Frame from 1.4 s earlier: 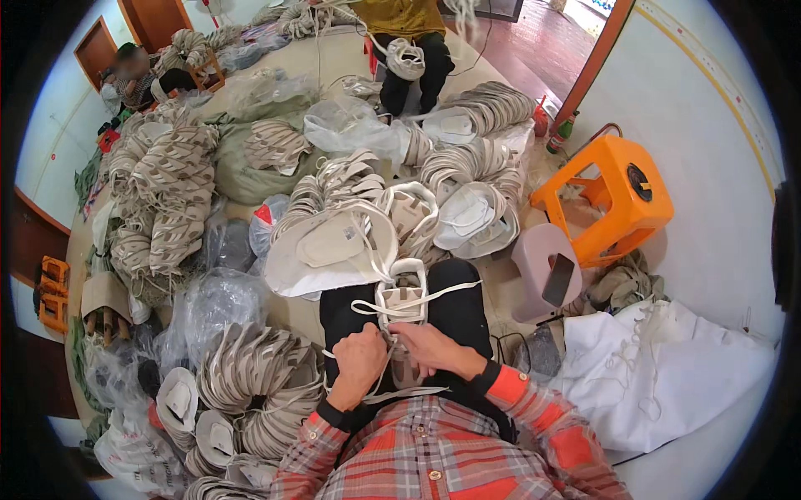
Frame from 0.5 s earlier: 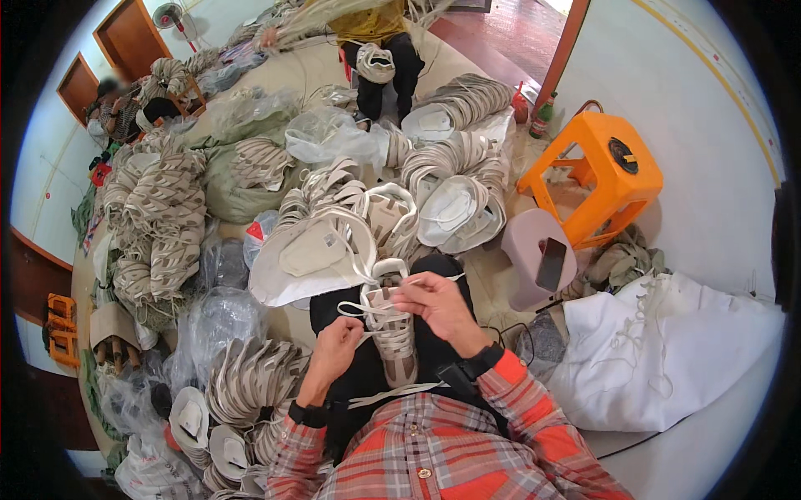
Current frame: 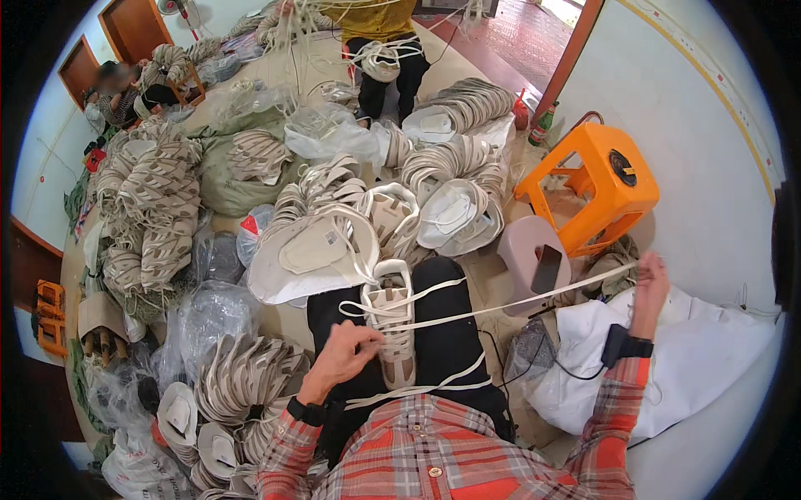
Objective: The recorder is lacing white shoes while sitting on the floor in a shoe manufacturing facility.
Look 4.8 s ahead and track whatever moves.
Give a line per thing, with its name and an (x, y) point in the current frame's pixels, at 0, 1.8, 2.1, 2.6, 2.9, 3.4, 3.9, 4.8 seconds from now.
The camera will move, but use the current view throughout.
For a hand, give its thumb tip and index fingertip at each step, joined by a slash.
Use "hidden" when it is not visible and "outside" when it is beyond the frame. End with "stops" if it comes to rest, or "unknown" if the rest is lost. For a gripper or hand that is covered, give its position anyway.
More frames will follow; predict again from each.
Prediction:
flat cream shoelace: (482, 311) (393, 322) (394, 321) (389, 307) (403, 325) (404, 321) (453, 313) (403, 323)
left hand: (379, 350)/(383, 344) (380, 327)/(377, 328) (385, 330)/(384, 322) (393, 327)/(384, 310) (382, 339)/(375, 336) (360, 364)/(363, 365) (361, 350)/(362, 329) (388, 330)/(384, 327)
right hand: (657, 257)/(656, 252) (416, 327)/(414, 327) (412, 327)/(409, 326) (400, 327)/(393, 309) (451, 324)/(451, 315) (460, 322)/(462, 312) (543, 298)/(549, 300) (424, 326)/(422, 319)

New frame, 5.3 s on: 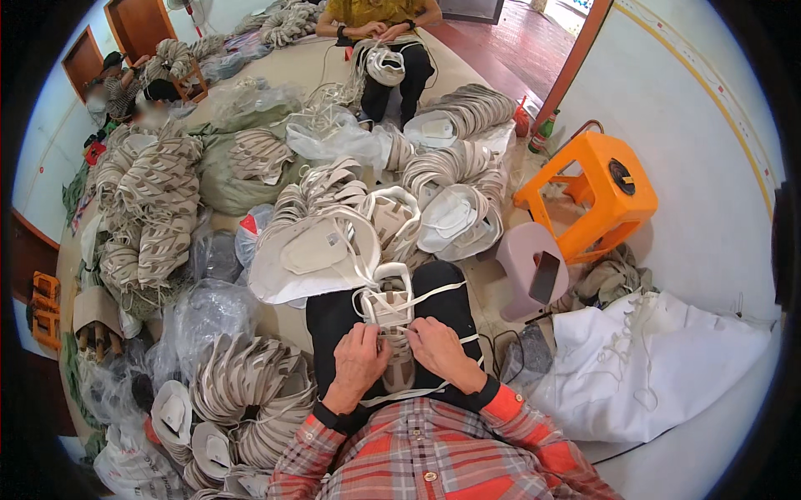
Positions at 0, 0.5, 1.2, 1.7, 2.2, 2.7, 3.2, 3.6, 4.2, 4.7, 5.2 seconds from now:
flat cream shoelace: (396, 330) (394, 323) (390, 325) (399, 330) (396, 328) (400, 332) (394, 328) (389, 331) (418, 324) (504, 319) (482, 385)
left hand: (381, 338)/(376, 333) (387, 334)/(384, 333) (380, 336)/(374, 330) (385, 334)/(374, 329) (383, 336)/(372, 331) (384, 337)/(376, 327) (377, 338)/(370, 331) (380, 336)/(372, 332) (344, 328)/(341, 320) (437, 329)/(432, 324) (467, 406)/(469, 400)
right hand: (414, 333)/(415, 327) (408, 326)/(415, 330) (398, 324)/(408, 320) (417, 330)/(428, 332) (417, 331)/(424, 331) (429, 338)/(438, 338) (409, 325)/(415, 327) (400, 329)/(407, 329) (469, 318)/(475, 315) (623, 297)/(626, 297) (578, 276)/(572, 273)

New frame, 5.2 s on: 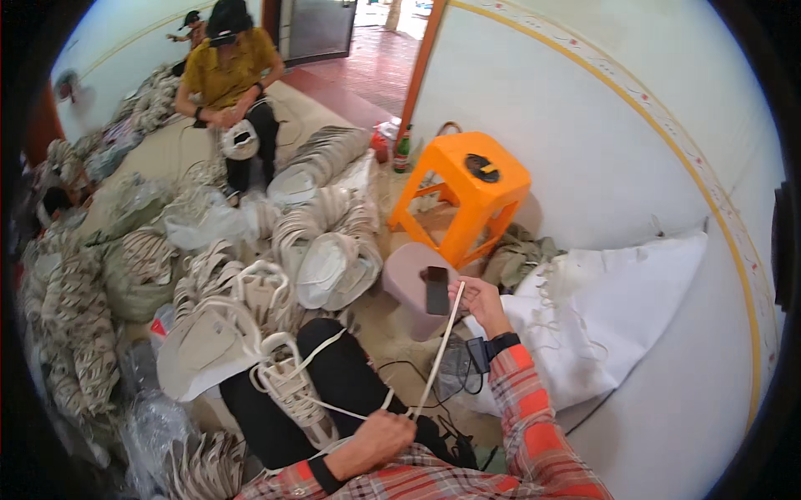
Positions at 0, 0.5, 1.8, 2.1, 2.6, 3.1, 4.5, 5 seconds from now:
flat cream shoelace: (407, 414) (309, 390) (306, 390) (304, 393) (217, 420) (292, 402) (270, 396) (276, 395)
left hand: (400, 437)/(399, 432) (300, 398)/(296, 384) (277, 387)/(272, 380) (281, 401)/(284, 408) unknown
right hand: (464, 280)/(458, 279) (329, 391)/(323, 383) (325, 393)/(324, 385) (329, 403)/(332, 396) (312, 383)/(313, 383) (295, 452)/(291, 445) (305, 346)/(313, 342) (293, 337)/(289, 337)

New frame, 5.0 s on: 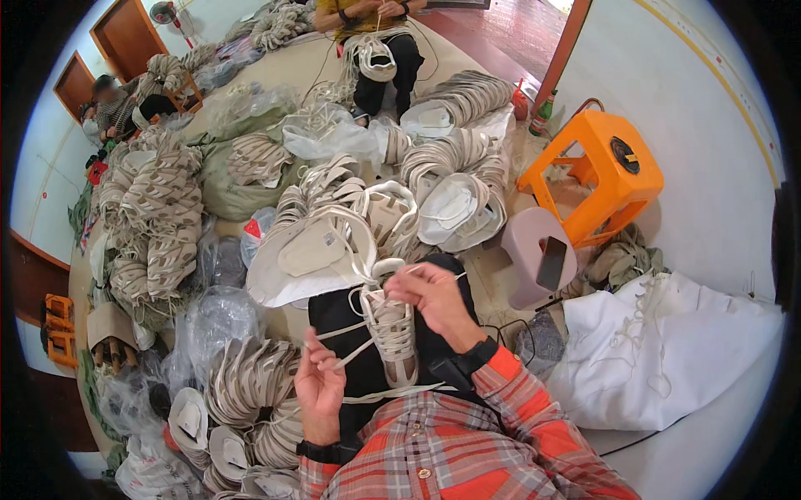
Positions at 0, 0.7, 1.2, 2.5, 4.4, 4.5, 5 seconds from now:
flat cream shoelace: (370, 325) (403, 296) (404, 302) (461, 299) (472, 353) (470, 357) (404, 332)
left hand: (304, 349)/(311, 332) (357, 295)/(354, 283) (343, 316)/(336, 294) (379, 328)/(378, 317) (452, 372)/(454, 364) (447, 363)/(448, 355) (384, 328)/(383, 322)
right hand: (411, 269)/(405, 268) (457, 243)/(450, 243) (497, 243)/(489, 243) (627, 240)/(624, 237) (552, 273)/(551, 265) (538, 276)/(537, 267) (425, 320)/(422, 310)

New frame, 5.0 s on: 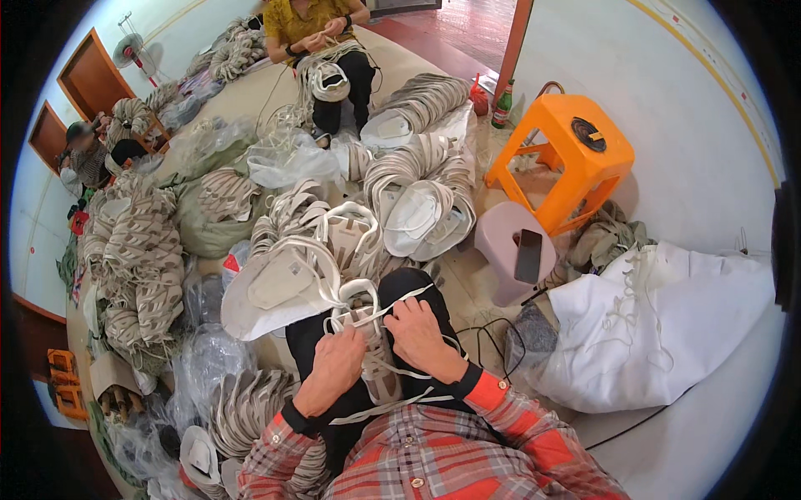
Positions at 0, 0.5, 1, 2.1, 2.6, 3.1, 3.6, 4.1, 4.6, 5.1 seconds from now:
beige and white laced shoe upper: (369, 340) (373, 341) (366, 342) (359, 348) (364, 362) (353, 366) (353, 366) (380, 338) (369, 341) (367, 350)
flat cream shoelace: (379, 350) (378, 341) (366, 333) (369, 336) (378, 346) (350, 333) (354, 341) (383, 337) (370, 345) (368, 357)
nested stack of laced shoe uppers: (280, 289) (280, 289) (280, 289) (280, 289) (280, 289) (280, 289) (280, 289) (286, 287) (286, 294) (267, 301)
left hand: (359, 348)/(358, 343) (372, 326)/(373, 324) (355, 316)/(349, 316) (303, 353)/(305, 355) (378, 305)/(375, 300) (323, 320)/(329, 320) (344, 355)/(343, 348) (306, 305)/(292, 278) (253, 296)/(249, 293) (331, 295)/(337, 293)
right hand: (399, 335)/(394, 326) (390, 327)/(388, 320) (367, 356)/(371, 344) (418, 356)/(421, 351) (392, 362)/(391, 356) (333, 312)/(332, 305) (335, 351)/(320, 339) (372, 300)/(371, 287) (369, 300)/(362, 279) (381, 325)/(364, 299)

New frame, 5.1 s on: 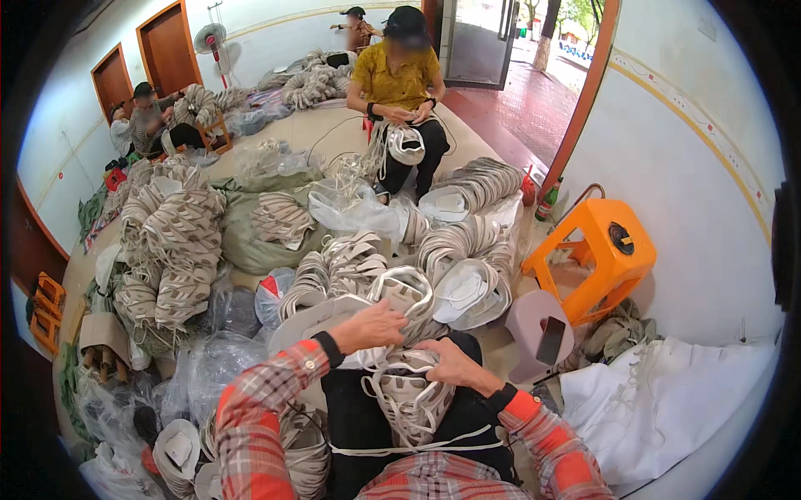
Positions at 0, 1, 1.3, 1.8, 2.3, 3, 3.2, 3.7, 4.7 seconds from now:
nested stack of laced shoe uppers: (328, 329) (354, 354) (359, 354) (345, 325) (335, 319) (322, 326) (335, 316) stops
bunch of spare cream shoelaces: (411, 449) (411, 449) (385, 428) (399, 480) (421, 458) stops
left hand: (390, 339)/(396, 339) (345, 366)/(333, 313) (344, 347)/(336, 308) (315, 314)/(310, 303) (304, 310)/(301, 303) (296, 325)/(297, 324) (312, 304)/(303, 300) (390, 365)/(386, 351) (349, 380)/(356, 366)
right hand: (429, 375)/(417, 350) (352, 350)/(346, 350) (353, 437)/(359, 416) (426, 491)/(414, 485) (410, 362)/(419, 341) (432, 382)/(417, 356) (427, 362)/(414, 348) (423, 351)/(411, 334) (419, 371)/(419, 385)

